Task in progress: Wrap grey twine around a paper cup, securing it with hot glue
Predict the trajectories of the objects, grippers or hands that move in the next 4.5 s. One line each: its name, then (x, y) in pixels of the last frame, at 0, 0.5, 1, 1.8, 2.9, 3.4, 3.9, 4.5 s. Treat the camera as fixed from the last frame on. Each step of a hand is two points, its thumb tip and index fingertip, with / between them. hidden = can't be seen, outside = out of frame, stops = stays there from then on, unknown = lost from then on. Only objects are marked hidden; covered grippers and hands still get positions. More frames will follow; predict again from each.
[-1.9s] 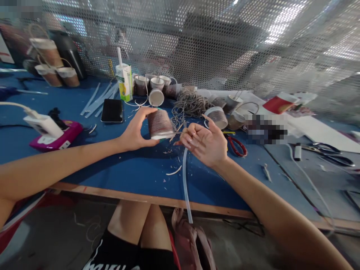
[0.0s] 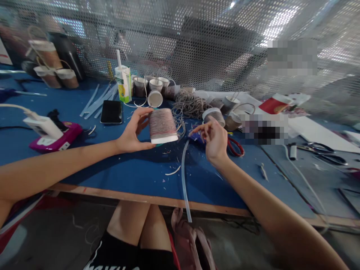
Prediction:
twine-wrapped paper cup: (163, 125) (169, 133) (155, 113) (146, 107) (154, 117) (153, 116) (156, 116) (158, 118)
blue hot glue gun with long glue stick: (197, 138) (197, 138) (197, 138) (212, 117) (201, 127) (205, 124) (204, 124) (199, 135)
left hand: (155, 146)/(152, 112) (158, 153)/(162, 115) (159, 134)/(146, 102) (155, 126)/(135, 96) (159, 133)/(151, 103) (159, 132)/(150, 102) (158, 135)/(148, 102) (158, 135)/(149, 103)
right hand: (211, 117)/(207, 130) (171, 146)/(182, 124) (180, 144)/(193, 117) (202, 123)/(201, 124) (181, 133)/(193, 148) (185, 130)/(197, 143) (186, 127)/(196, 137) (209, 132)/(202, 122)

